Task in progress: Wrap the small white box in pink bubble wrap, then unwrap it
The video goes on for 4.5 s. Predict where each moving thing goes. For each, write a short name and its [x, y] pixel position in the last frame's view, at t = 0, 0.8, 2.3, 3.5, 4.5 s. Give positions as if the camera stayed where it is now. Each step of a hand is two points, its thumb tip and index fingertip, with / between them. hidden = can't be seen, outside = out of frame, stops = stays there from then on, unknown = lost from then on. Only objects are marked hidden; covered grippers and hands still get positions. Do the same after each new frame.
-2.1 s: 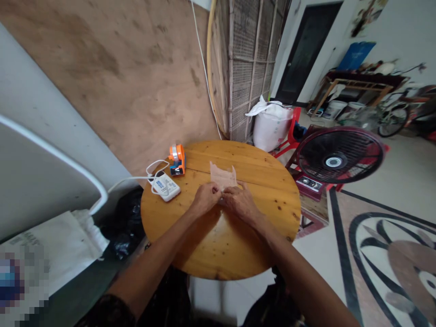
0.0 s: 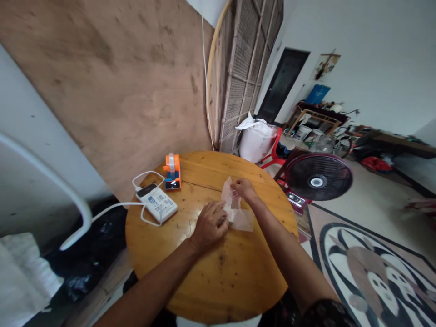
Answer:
pink bubble wrap sheet: [233, 207] [236, 207] [240, 207] [233, 200] [231, 196]
left hand: [224, 219]/[226, 218] [225, 221]/[231, 214] [226, 222]/[229, 219] [228, 221]/[233, 214] [225, 221]/[231, 201]
right hand: [233, 187]/[232, 189] [246, 203]/[251, 212] [255, 219]/[252, 222] [238, 211]/[241, 201] [232, 218]/[227, 203]

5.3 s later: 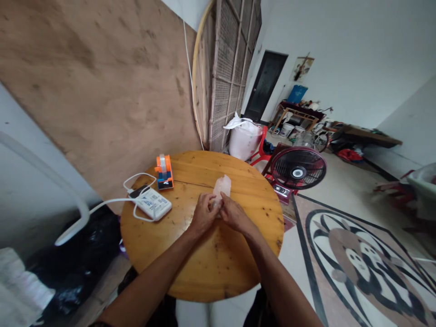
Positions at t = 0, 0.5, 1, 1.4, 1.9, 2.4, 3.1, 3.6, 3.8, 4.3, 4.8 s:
left hand: [220, 203]/[217, 198] [219, 204]/[220, 203] [218, 205]/[220, 203] [223, 202]/[221, 202] [220, 202]/[217, 201] [220, 202]/[225, 195] [219, 203]/[226, 199] stops
right hand: [222, 211]/[220, 193] [222, 211]/[216, 193] [221, 211]/[215, 194] [222, 211]/[213, 196] [232, 193]/[226, 188] [223, 197]/[219, 197] [227, 183]/[228, 187] [222, 180]/[222, 184] stops

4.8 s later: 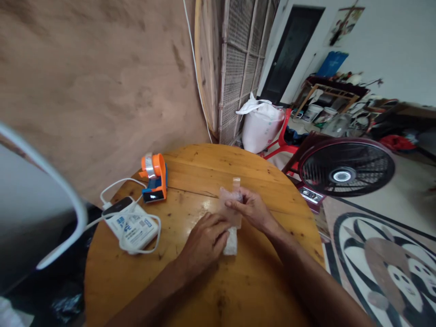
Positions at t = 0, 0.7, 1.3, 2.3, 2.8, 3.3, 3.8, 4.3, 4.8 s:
pink bubble wrap sheet: [232, 213] [229, 222] [224, 243] [221, 250] [227, 246] [229, 233] [231, 238] [232, 244] [233, 236]
left hand: [226, 232]/[236, 228] [225, 229]/[224, 213] [220, 236]/[224, 233] [221, 261]/[225, 237] [226, 246]/[227, 232] [225, 227]/[224, 234] [234, 240]/[237, 228] [236, 245]/[238, 246] [235, 238]/[239, 236]
right hand: [227, 203]/[233, 203] [227, 223]/[228, 223] [234, 253]/[226, 253] [228, 267]/[220, 254] [234, 255]/[224, 241] [231, 250]/[231, 228] [241, 242]/[234, 230] [242, 241]/[232, 235] [242, 237]/[238, 220]

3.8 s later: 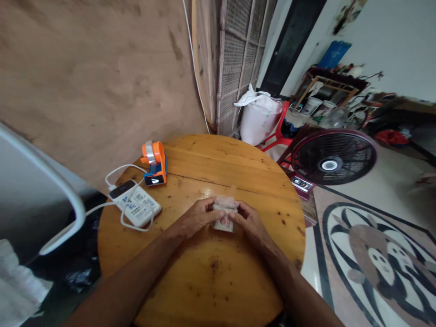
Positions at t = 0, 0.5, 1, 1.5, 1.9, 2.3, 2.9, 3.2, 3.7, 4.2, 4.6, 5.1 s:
pink bubble wrap sheet: [224, 213] [225, 217] [226, 212] [224, 213] [227, 220] [224, 220] [220, 220] [225, 213] [227, 211] [232, 206] stops
small white box: [224, 217] [226, 220] [226, 216] [224, 216] [227, 222] [224, 222] [220, 221] [225, 213] [227, 211] [232, 206] stops
left hand: [226, 213]/[230, 206] [228, 216]/[230, 218] [227, 212]/[231, 212] [226, 211]/[232, 204] [229, 217]/[234, 213] [225, 213]/[231, 212] [224, 208]/[232, 209] [222, 204]/[229, 202] [220, 200]/[226, 193] [214, 200]/[215, 189] [218, 206]/[220, 191] [212, 203]/[218, 195]
right hand: [232, 214]/[227, 207] [233, 214]/[226, 211] [234, 212]/[231, 199] [232, 215]/[227, 201] [233, 209]/[230, 206] [229, 212]/[223, 212] [229, 221]/[221, 213] [244, 226]/[238, 212] [233, 218]/[233, 197] [262, 241]/[261, 223] [260, 241]/[260, 224] [260, 242]/[259, 226]

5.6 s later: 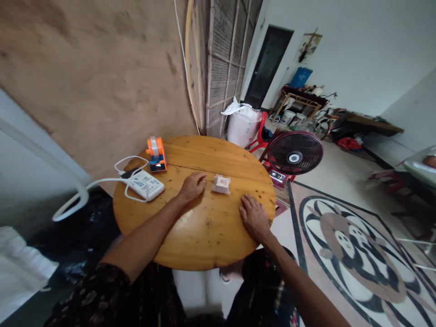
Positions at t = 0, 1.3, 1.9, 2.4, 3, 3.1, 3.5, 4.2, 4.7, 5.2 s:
left hand: [204, 181]/[208, 177] [202, 181]/[205, 177] [215, 191]/[215, 169] [214, 190]/[215, 170] [220, 186]/[219, 170] [220, 186]/[219, 169] [221, 184]/[218, 167] [219, 188]/[218, 170] [215, 188]/[218, 170] [216, 191]/[218, 170]
right hand: [242, 207]/[242, 198] [243, 208]/[242, 199] [230, 183]/[228, 179] [225, 182]/[224, 183] [226, 177]/[224, 181] [225, 177]/[224, 180] [222, 180]/[223, 184] [235, 191]/[234, 180] [222, 191]/[225, 175] [228, 187]/[226, 178]

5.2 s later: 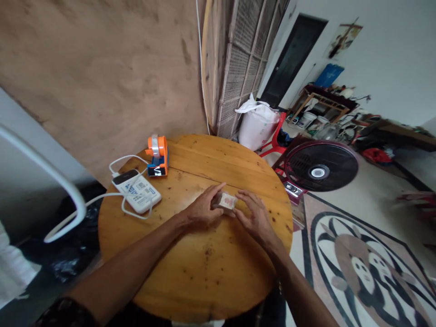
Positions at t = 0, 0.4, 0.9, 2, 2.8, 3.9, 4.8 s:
right hand: [236, 208]/[235, 196] [231, 205]/[230, 200] [231, 203]/[228, 202] [240, 203]/[233, 199] [244, 229]/[239, 223] [231, 200]/[229, 202] [232, 196]/[230, 198]

